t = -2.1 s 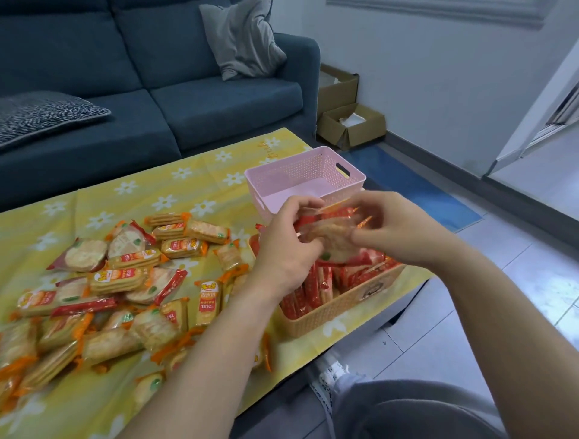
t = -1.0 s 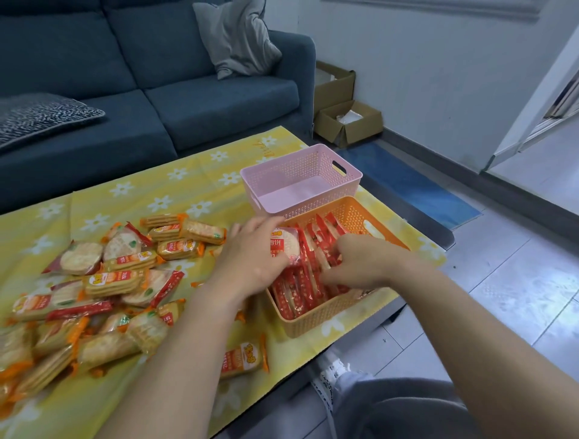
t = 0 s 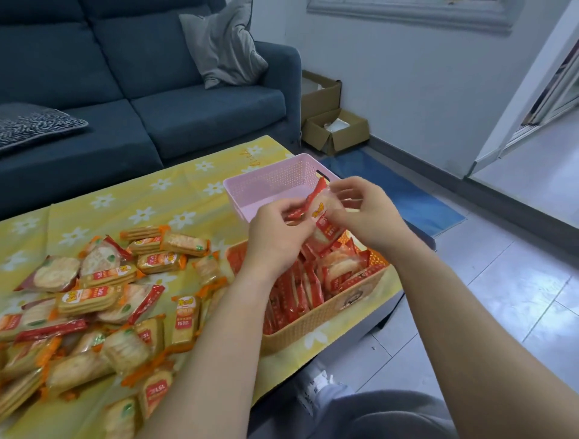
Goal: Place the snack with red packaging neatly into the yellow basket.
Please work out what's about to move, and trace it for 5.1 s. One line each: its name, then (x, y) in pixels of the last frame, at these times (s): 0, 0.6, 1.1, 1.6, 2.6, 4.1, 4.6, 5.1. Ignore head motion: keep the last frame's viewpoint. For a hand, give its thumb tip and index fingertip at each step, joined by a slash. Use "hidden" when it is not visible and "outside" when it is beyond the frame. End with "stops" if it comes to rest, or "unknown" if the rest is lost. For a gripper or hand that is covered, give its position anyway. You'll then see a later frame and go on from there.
red-edged rice cracker packet: (343, 266) (343, 266) (343, 266) (344, 267) (341, 250) (343, 256) (348, 251) (361, 247)
red-edged rice cracker packet: (318, 217) (333, 214) (333, 239) (329, 244) hidden hidden (313, 242) (316, 242)
left hand: (317, 220)/(313, 200) (307, 241)/(327, 222) (332, 253)/(336, 252) (332, 260)/(329, 251) (325, 268)/(299, 271) (320, 248)/(321, 251) (318, 237)/(308, 217) (313, 221)/(312, 209)
right hand: (328, 209)/(328, 194) (323, 203)/(330, 204) (348, 229)/(343, 236) (361, 249)/(343, 245) (336, 232)/(348, 235) (347, 243)/(337, 238) (346, 249)/(335, 243) (357, 225)/(357, 221)

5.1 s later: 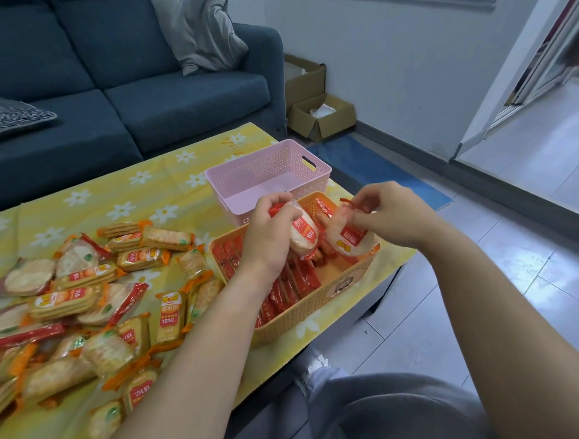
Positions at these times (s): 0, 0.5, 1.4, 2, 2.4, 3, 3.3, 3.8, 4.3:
red-edged rice cracker packet: (348, 233) (352, 222) (340, 244) (327, 253) hidden hidden hidden hidden hidden
red-edged rice cracker packet: (301, 230) (318, 233) (320, 258) (317, 262) hidden hidden hidden hidden hidden
bunch of red-edged cracker packets: (24, 326) (24, 326) (24, 326) (24, 326) (24, 326) (24, 326) (4, 331) outside outside
bunch of red-edged cracker packets: (114, 303) (114, 303) (114, 303) (114, 303) (114, 303) (102, 310) (99, 313) outside (61, 267)
left hand: (298, 208)/(297, 196) (325, 236)/(322, 203) (327, 269)/(319, 232) (316, 247)/(312, 243) (258, 260)/(257, 264) outside (19, 320)/(1, 307) outside outside
right hand: (344, 211)/(344, 207) (353, 198)/(339, 194) (355, 237)/(325, 243) (337, 256)/(326, 259) (261, 247)/(252, 255) (120, 299)/(115, 289) (87, 319)/(109, 283) outside (52, 257)/(61, 237)

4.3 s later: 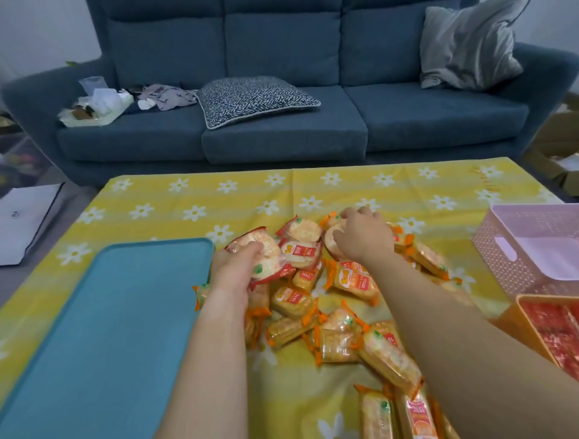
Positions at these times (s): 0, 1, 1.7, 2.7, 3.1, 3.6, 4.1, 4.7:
orange-yellow plastic basket: (547, 337) (547, 337) (547, 337) (547, 337) outside (557, 380) outside outside
bunch of red-edged cracker packets: (259, 255) (306, 268) (204, 293) outside (576, 329) (531, 330) (569, 337) outside
bunch of red-edged cracker packets: (337, 239) (301, 221) (292, 243) outside outside outside hidden hidden
left hand: (261, 245)/(247, 249) (324, 265)/(305, 247) (212, 286)/(209, 278) outside outside/(514, 301) (544, 325)/(506, 317) outside/(560, 294) outside
right hand: (343, 231)/(346, 215) (299, 227)/(305, 221) (292, 242)/(300, 239) outside outside outside outside outside

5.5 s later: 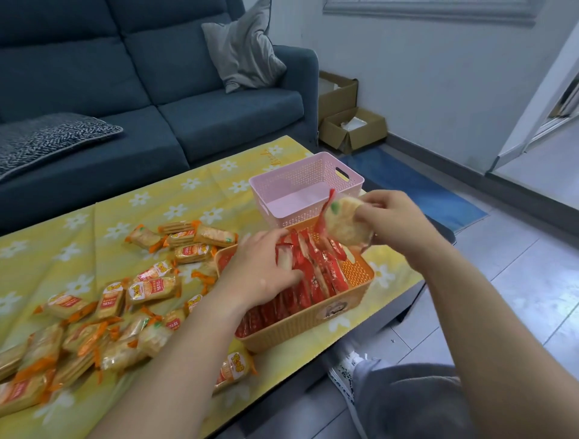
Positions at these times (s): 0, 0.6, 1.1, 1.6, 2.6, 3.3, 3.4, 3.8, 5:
bunch of red-edged cracker packets: (286, 256) (278, 267) (270, 252) (312, 230) hidden hidden hidden hidden hidden
red-edged rice cracker packet: (345, 220) (357, 254) (337, 261) hidden hidden hidden hidden hidden hidden
red-edged rice cracker packet: hidden hidden (269, 237) (343, 213) (332, 237) hidden hidden hidden hidden
red-edged rice cracker packet: hidden hidden hidden hidden hidden (276, 275) (281, 257) (356, 234) (349, 256)
left hand: (303, 271)/(286, 226) (288, 270)/(254, 233) (293, 243)/(256, 198) (315, 224)/(322, 202) (305, 241)/(308, 229) (284, 285)/(262, 244) (294, 263)/(276, 242) (339, 229)/(356, 232) (351, 254)/(344, 222)
right hand: (358, 210)/(347, 211) (347, 233)/(353, 231) (344, 241)/(350, 257) (353, 199)/(349, 197) (327, 220)/(336, 225) (340, 212)/(331, 221) (330, 215)/(323, 226) (344, 214)/(349, 241) (343, 251)/(359, 250)

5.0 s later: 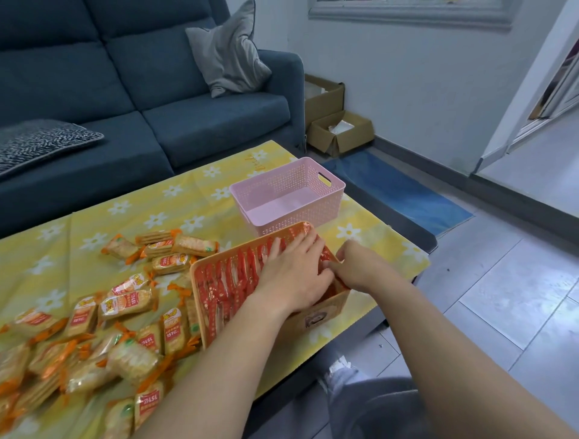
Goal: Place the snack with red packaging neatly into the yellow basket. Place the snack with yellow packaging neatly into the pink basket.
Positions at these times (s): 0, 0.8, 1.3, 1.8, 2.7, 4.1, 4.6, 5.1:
orange-yellow plastic basket: (270, 290) (263, 293) (147, 261) (172, 169) (240, 196) stops
pink plastic basket: (288, 195) (288, 195) (288, 195) (276, 208) (287, 238) stops
bunch of yellow-orange snack packets: hidden hidden hidden hidden (165, 343) (152, 345) (140, 359) (136, 364)
left hand: (329, 263)/(323, 229) (207, 296)/(213, 302) (64, 275)/(89, 287) (130, 184)/(141, 188) (164, 287)/(170, 285) (130, 376)/(87, 351) (129, 405)/(87, 358) (132, 335)/(113, 342)
right hand: (322, 259)/(340, 258) (319, 251)/(330, 269) (256, 220)/(245, 213) (259, 240)/(256, 234) (196, 320)/(196, 317) (174, 319)/(196, 299) (166, 346)/(175, 334) (135, 314)/(175, 303)

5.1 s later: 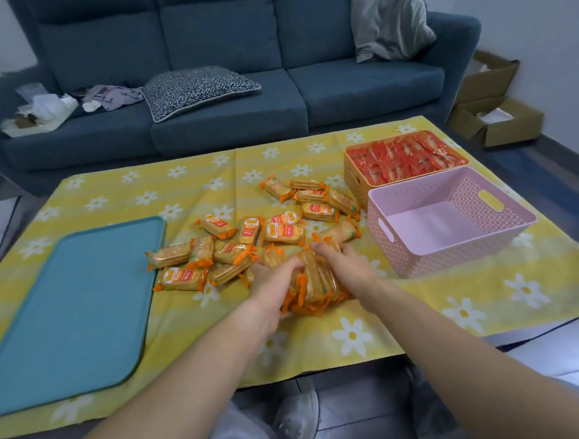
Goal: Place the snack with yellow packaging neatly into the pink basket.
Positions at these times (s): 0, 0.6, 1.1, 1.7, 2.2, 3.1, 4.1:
pink plastic basket: (448, 220) (448, 220) (448, 220) (449, 245) (448, 258) stops
bunch of yellow-orange snack packets: (312, 281) (333, 271) (435, 191) (437, 237) (430, 258) stops
yellow-orange snack packet: hidden hidden hidden hidden (382, 241) (372, 230) (385, 227)
left hand: (307, 257)/(281, 259) (332, 251)/(328, 254) (451, 158)/(414, 178) (393, 233)/(379, 217) (393, 240)/(390, 205) (367, 232)/(380, 209) (390, 234)/(400, 204)
right hand: (310, 241)/(327, 245) (321, 249)/(324, 255) (442, 164)/(433, 180) (449, 220)/(461, 228) (395, 236)/(405, 232) (409, 239)/(402, 221) (399, 236)/(401, 224)

